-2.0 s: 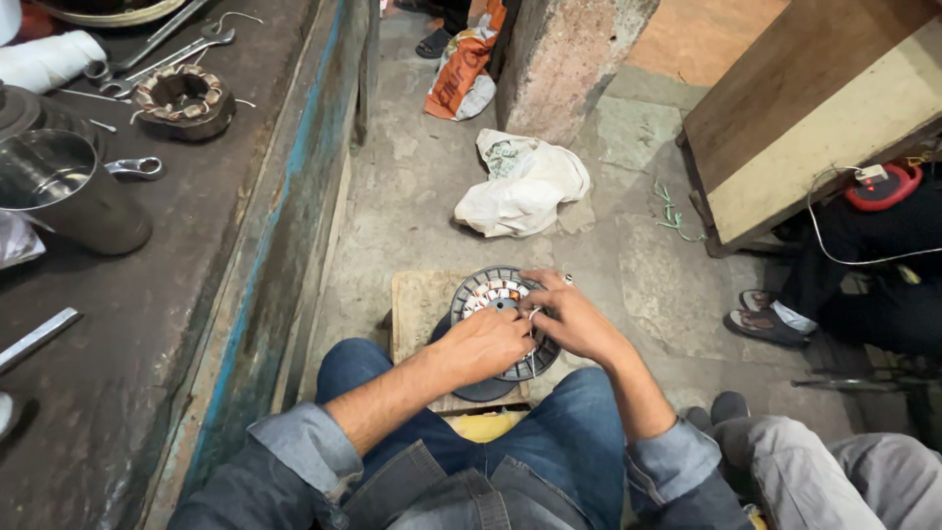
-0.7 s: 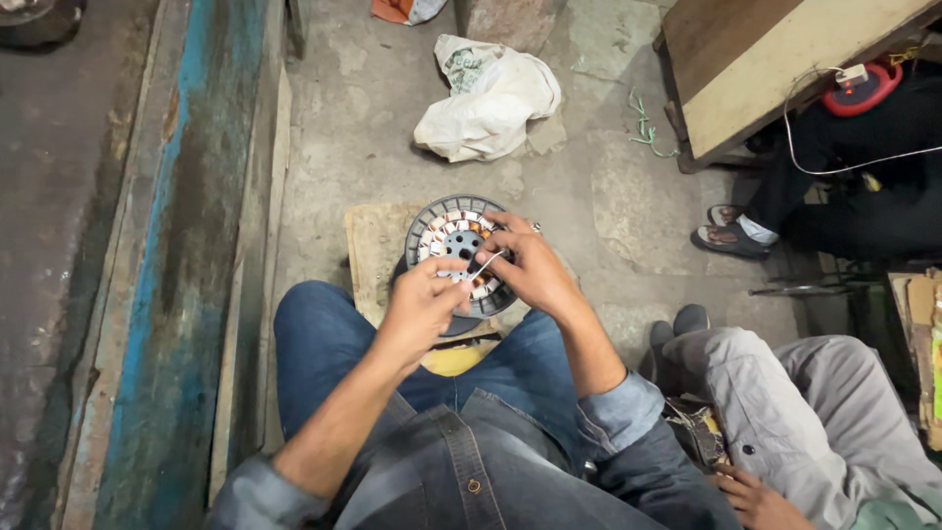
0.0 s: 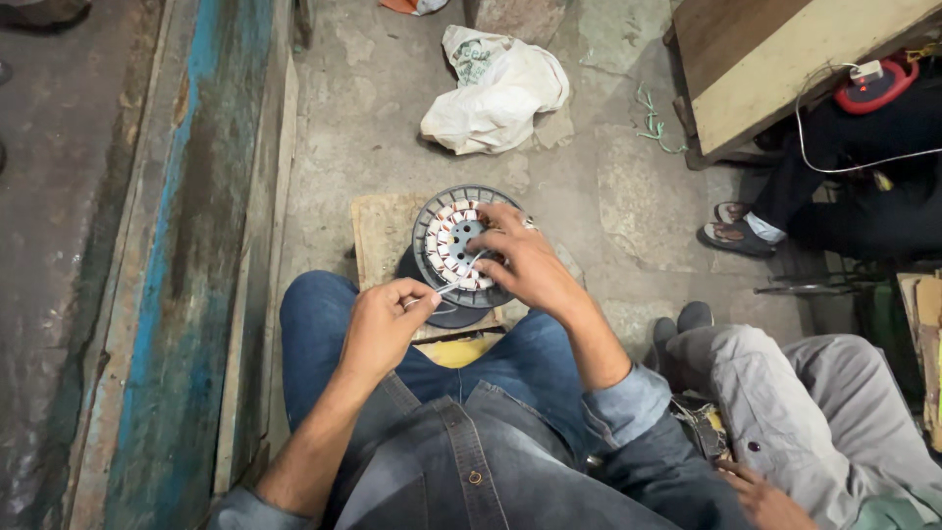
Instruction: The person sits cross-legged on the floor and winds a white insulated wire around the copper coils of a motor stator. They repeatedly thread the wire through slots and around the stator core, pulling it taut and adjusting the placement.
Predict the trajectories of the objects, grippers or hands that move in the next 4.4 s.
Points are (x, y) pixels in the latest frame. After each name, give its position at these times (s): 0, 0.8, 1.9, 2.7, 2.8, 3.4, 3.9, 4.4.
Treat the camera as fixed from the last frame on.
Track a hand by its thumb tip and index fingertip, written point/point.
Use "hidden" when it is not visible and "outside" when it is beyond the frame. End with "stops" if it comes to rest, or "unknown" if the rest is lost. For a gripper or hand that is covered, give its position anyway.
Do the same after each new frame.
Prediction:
white lacing wire: (450, 286) (524, 217) (532, 334) (539, 367) (539, 367) (480, 314) (529, 325) (511, 342)
left hand: (434, 299)/(430, 301) (541, 243)/(559, 180) (522, 232)/(538, 194) (461, 256)/(460, 246) (466, 272)/(464, 257) (481, 274)/(473, 267) (473, 268)/(476, 252) (469, 274)/(478, 259)
right hand: (477, 270)/(470, 250) (520, 293)/(522, 292) (668, 447)/(663, 450) (645, 453)/(647, 452) (610, 411)/(623, 415) (464, 340)/(458, 349) (561, 355)/(544, 373) (522, 379)/(515, 390)

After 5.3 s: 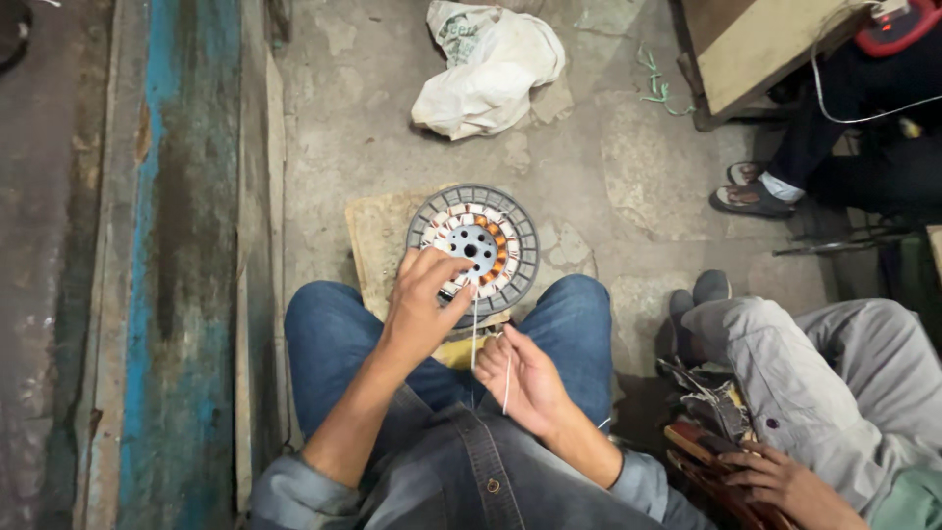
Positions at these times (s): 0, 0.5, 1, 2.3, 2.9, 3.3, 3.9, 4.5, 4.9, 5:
white lacing wire: (474, 342) (523, 358) (537, 337) (511, 333) (494, 333) (497, 335) (510, 330) (478, 305) stops
left hand: (472, 288)/(469, 265) (501, 378)/(495, 350) (505, 407)/(516, 328) (456, 364)/(448, 362) (486, 341)/(482, 332) (499, 353)/(490, 352) (491, 328)/(490, 370) (427, 345)/(423, 365) stops
right hand: (511, 323)/(511, 351) (572, 354)/(569, 376) (596, 360)/(590, 369) (598, 313)/(595, 303) (534, 334)/(529, 329) (534, 333)/(534, 327) (526, 314)/(525, 311) (512, 241)/(508, 237) (493, 245)/(486, 236) (497, 244)/(489, 235)

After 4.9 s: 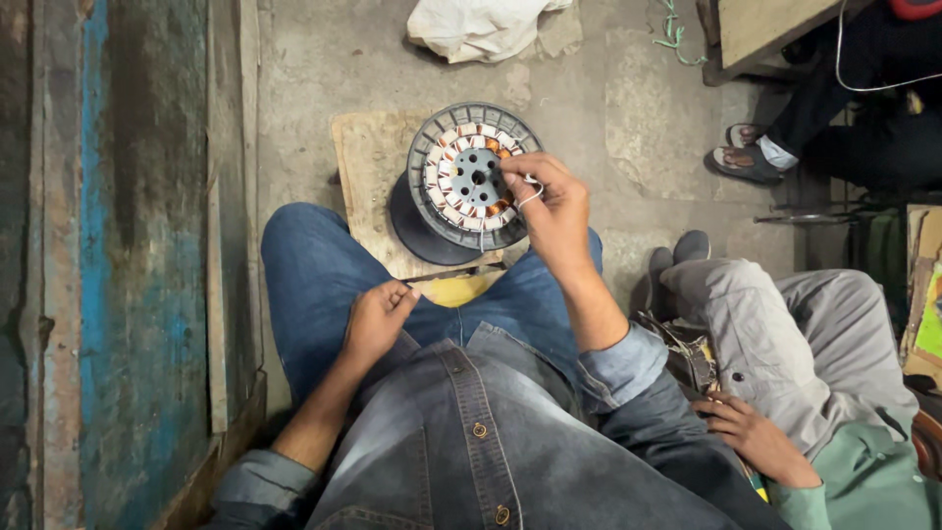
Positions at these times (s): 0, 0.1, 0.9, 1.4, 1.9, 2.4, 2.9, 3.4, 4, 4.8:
right hand: (509, 172)/(502, 161) (513, 171)/(505, 161) (530, 178)/(513, 163) (511, 174)/(501, 165) (520, 178)/(488, 169) (500, 173)/(475, 168) (506, 182)/(483, 172) (495, 180)/(481, 173) (503, 194)/(485, 184) (508, 195)/(484, 177)

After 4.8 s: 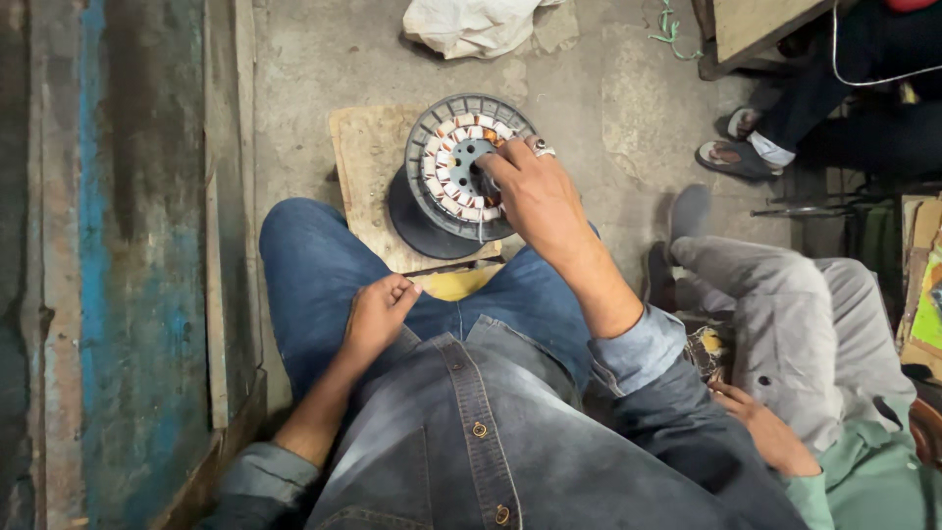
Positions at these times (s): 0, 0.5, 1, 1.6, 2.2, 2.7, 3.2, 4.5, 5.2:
white lacing wire: (480, 228) (488, 229) (517, 177) (513, 186) (509, 190) (487, 220) (486, 225) stops
left hand: (427, 276)/(420, 283) (471, 226)/(462, 222) (503, 175)/(492, 177) (494, 178)/(480, 193) (467, 190)/(447, 210) (407, 268)/(387, 288) (413, 267)/(395, 277) (417, 271)/(399, 278) (418, 274)/(401, 281)
right hand: (507, 184)/(483, 166) (520, 179)/(505, 162) (526, 167)/(529, 150) (524, 178)/(523, 166) (528, 179)/(526, 173) (513, 185)/(515, 175) (504, 183)/(502, 175) (493, 165)/(489, 165) (493, 167)/(489, 163)

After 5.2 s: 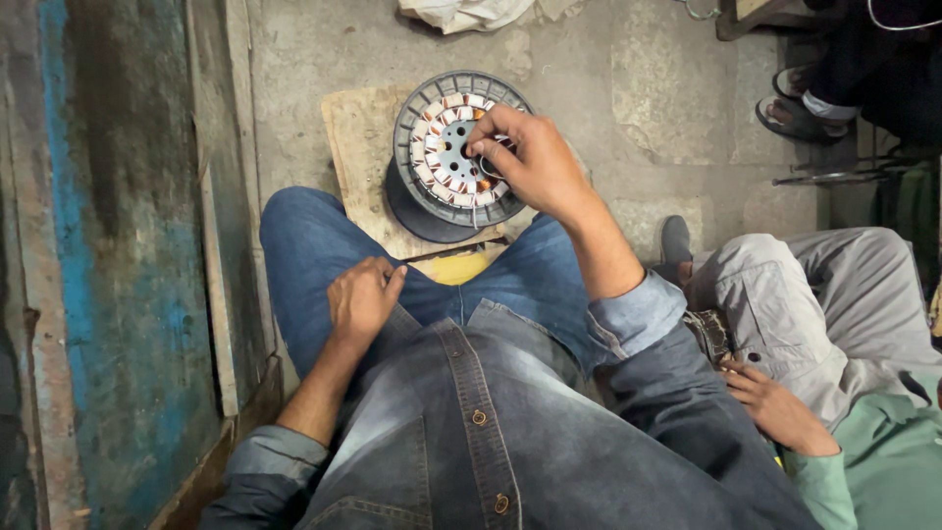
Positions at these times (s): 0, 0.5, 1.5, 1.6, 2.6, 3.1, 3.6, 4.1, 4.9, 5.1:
white lacing wire: (475, 212) (475, 215) (461, 209) (463, 210) (457, 222) (455, 216) (433, 205) (460, 200) (448, 211) (451, 240)
left hand: (411, 260)/(394, 268) (426, 256)/(412, 253) (450, 225)/(461, 259) (454, 228)/(462, 259) (446, 243)/(432, 263) (451, 226)/(440, 247) (419, 212)/(413, 228) (463, 222)/(456, 210) (471, 263)/(468, 263) (466, 250)/(468, 251)
right hand: (478, 146)/(474, 142) (488, 167)/(482, 164) (487, 150)/(482, 146) (486, 152)/(480, 148) (487, 157)/(485, 154) (491, 159)/(491, 156) (483, 165)/(478, 165) (473, 172)/(471, 166) (488, 200)/(484, 193) (443, 301)/(435, 288)

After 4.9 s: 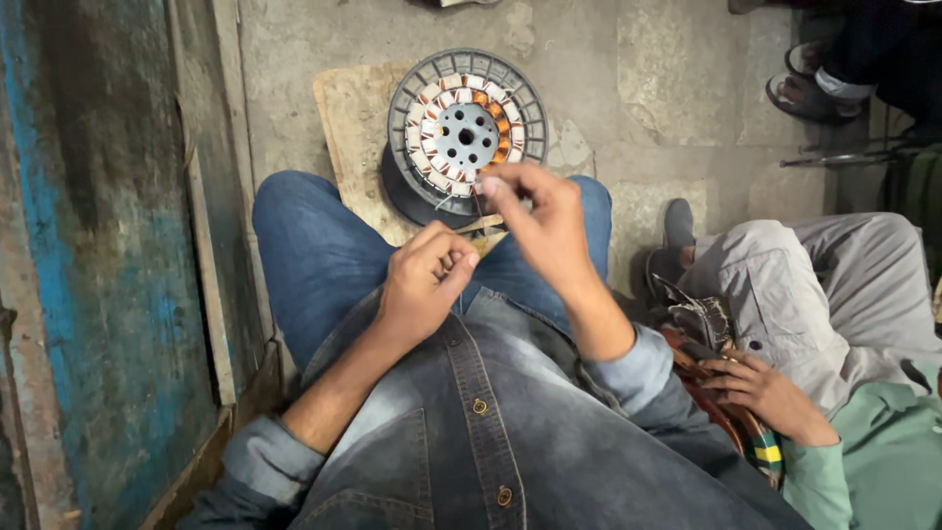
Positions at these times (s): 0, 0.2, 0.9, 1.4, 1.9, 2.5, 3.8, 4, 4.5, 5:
white lacing wire: (446, 202) (449, 232) (440, 247) (426, 191) (545, 207) (548, 224) (552, 277) (556, 283) (550, 289) (553, 301)
left hand: (469, 256)/(467, 256) (464, 242)/(466, 243) (456, 247)/(465, 253) (418, 177)/(465, 190) (554, 89)/(573, 32) (558, 103)/(564, 69) (467, 162)/(461, 149) stops
right hand: (487, 190)/(484, 183) (440, 297)/(432, 284) (477, 218)/(470, 229) (501, 240)/(510, 259) (611, 252)/(614, 267) (625, 284)/(625, 301) (723, 395)/(704, 386) stops

